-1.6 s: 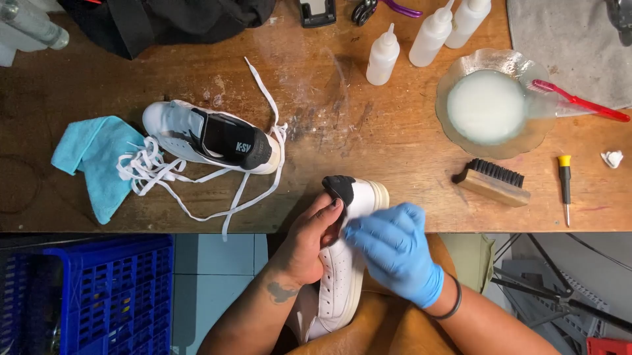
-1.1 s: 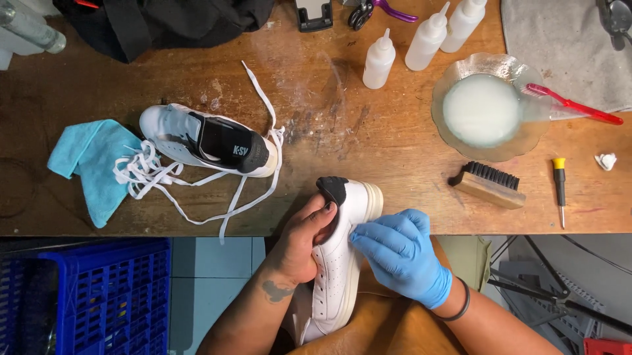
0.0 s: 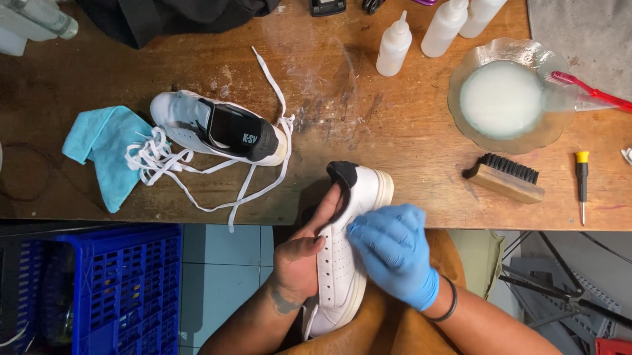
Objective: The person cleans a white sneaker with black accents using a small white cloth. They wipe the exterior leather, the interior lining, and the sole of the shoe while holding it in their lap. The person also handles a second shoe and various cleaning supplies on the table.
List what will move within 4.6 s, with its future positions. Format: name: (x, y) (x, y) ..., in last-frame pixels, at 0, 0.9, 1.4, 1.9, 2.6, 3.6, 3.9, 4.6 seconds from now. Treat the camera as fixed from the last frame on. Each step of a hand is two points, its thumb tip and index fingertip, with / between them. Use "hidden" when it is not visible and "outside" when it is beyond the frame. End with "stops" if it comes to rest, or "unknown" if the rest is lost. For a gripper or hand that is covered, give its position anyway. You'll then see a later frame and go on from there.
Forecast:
white unlaced sneaker with black heel: (343, 248) (343, 247) (350, 247) (353, 241) (361, 234) (354, 237) (356, 240) (359, 241)
left hand: (319, 242)/(345, 183) (327, 221)/(337, 184) (331, 208)/(343, 176) (329, 200)/(339, 171) (337, 193)/(341, 164) (339, 244)/(348, 218) (338, 247)/(342, 268) (344, 248)/(355, 262)
right hand: (353, 233)/(354, 229) (351, 266)/(341, 260) (371, 235)/(355, 234) (368, 288)/(340, 290) (380, 258)/(364, 256) (377, 210)/(366, 213) (377, 257)/(357, 263) (373, 279)/(352, 280)

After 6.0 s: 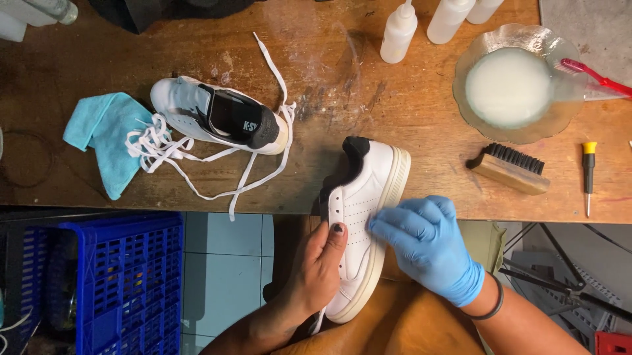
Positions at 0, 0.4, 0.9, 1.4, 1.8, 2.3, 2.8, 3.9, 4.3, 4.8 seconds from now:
left hand: (340, 227)/(356, 238) (341, 226)/(358, 204) (340, 224)/(352, 195) (341, 218)/(351, 242) (336, 216)/(353, 198) (340, 216)/(369, 209) (345, 222)/(352, 248) (343, 216)/(372, 221) (345, 216)/(367, 228) (345, 219)/(368, 231)
right hand: (395, 220)/(372, 225) (407, 222)/(371, 225) (399, 222)/(369, 231) (380, 207)/(370, 202) (408, 190)/(378, 196) (375, 235)/(356, 239) (390, 195)/(378, 196) (377, 258)/(356, 262) (383, 237)/(364, 239) (404, 203)/(382, 206)

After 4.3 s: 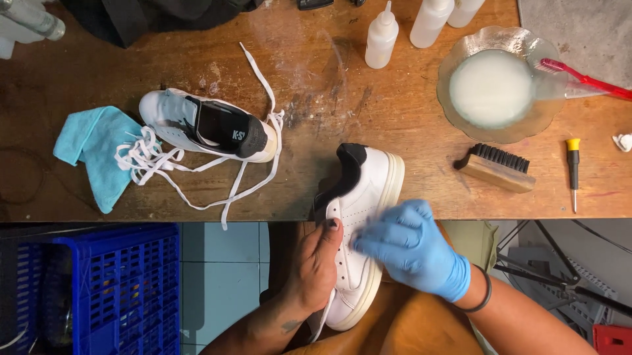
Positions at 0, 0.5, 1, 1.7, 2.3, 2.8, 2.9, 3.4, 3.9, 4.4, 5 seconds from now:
white unlaced sneaker with black heel: (354, 232) (356, 236) (354, 237) (355, 237) (355, 236) (359, 240) (359, 240) (358, 240) (361, 242) stops
small white cleaning cloth: hidden hidden (374, 188) (369, 194) (358, 201) (347, 206) (348, 208) (349, 215) hidden hidden (366, 222)
left hand: (335, 222)/(358, 232) (335, 225)/(359, 236) (329, 222)/(349, 212) (330, 223)/(347, 209) (327, 226)/(345, 217) (328, 222)/(377, 205) (325, 221)/(375, 216) (318, 222)/(381, 216) (318, 225)/(386, 218) (328, 223)/(369, 236) (346, 228)/(359, 259)
right hand: (374, 241)/(354, 245) (394, 207)/(371, 210) (394, 190)/(380, 190) (392, 192)/(373, 196) (375, 191)/(368, 194) (359, 224)/(349, 211) (360, 240)/(345, 229) (369, 227)/(353, 218) (370, 231)/(353, 220) (373, 268)/(349, 263) (386, 235)/(371, 221)

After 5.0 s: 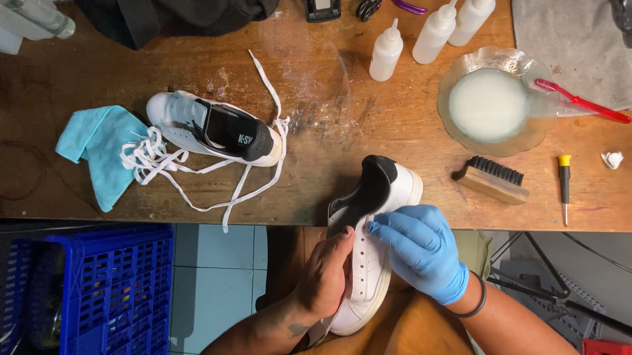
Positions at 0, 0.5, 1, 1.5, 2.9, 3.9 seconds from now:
white unlaced sneaker with black heel: (367, 245) (369, 246) (373, 246) (373, 247) (379, 242) (380, 239)
left hand: (350, 231)/(362, 262) (363, 228)/(358, 258) (370, 231)/(363, 263) (372, 232)/(361, 266) (365, 226)/(364, 261) (374, 235)/(372, 251)
right hand: (389, 239)/(375, 225) (388, 262)/(372, 244) (404, 242)/(386, 241) (381, 264)/(375, 256) (386, 268)/(380, 266) (386, 265)/(385, 254)

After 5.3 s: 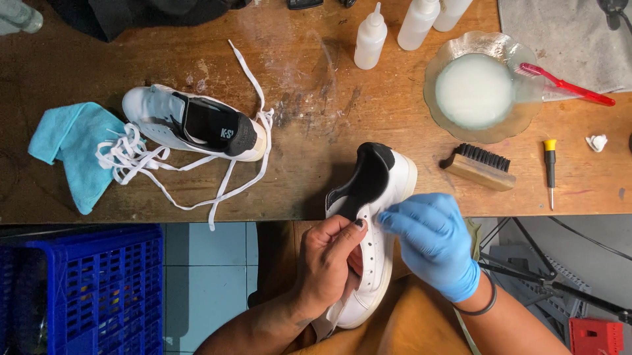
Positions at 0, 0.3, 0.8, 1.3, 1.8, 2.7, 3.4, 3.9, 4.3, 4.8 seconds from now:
white unlaced sneaker with black heel: (370, 235) (370, 233) (370, 232) (368, 231) (370, 232) (367, 229) (353, 223) (362, 224) stops
small white cleaning cloth: hidden hidden hidden hidden hidden hidden (385, 247) (396, 258) (369, 267) (369, 274)
left hand: (362, 223)/(358, 253) (357, 223)/(351, 248) (356, 222)/(353, 239) (353, 221)/(354, 236) (356, 222)/(355, 237) (347, 216)/(349, 229) (338, 217)/(334, 195) (367, 239)/(349, 244) (370, 235)/(348, 250) (371, 237)/(348, 251)
right hand: (398, 214)/(384, 217) (386, 262)/(369, 248) (386, 260)/(374, 252) (383, 257)/(373, 253) (385, 268)/(373, 265) (379, 277)/(366, 270) (393, 251)/(385, 231) (403, 259)/(400, 245) (378, 264)/(375, 258) (377, 282)/(370, 278)

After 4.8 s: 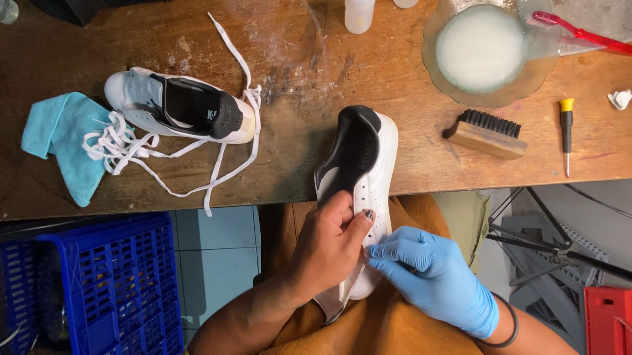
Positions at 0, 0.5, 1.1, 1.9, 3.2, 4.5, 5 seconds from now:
white unlaced sneaker with black heel: (359, 202) (358, 202) (357, 202) (356, 203) (343, 191) (362, 189) (363, 188)
left hand: (367, 215)/(343, 231) (367, 212)/(340, 229) (360, 210)/(342, 228) (353, 205)/(338, 228) (313, 180)/(331, 193) (365, 196)/(345, 216) (364, 196)/(345, 217)
right hand: (375, 261)/(367, 257) (375, 248)/(371, 237) (371, 257)/(370, 254) (368, 239)/(366, 232) (365, 254)/(365, 248) (378, 244)/(369, 235) (384, 248)/(377, 242)

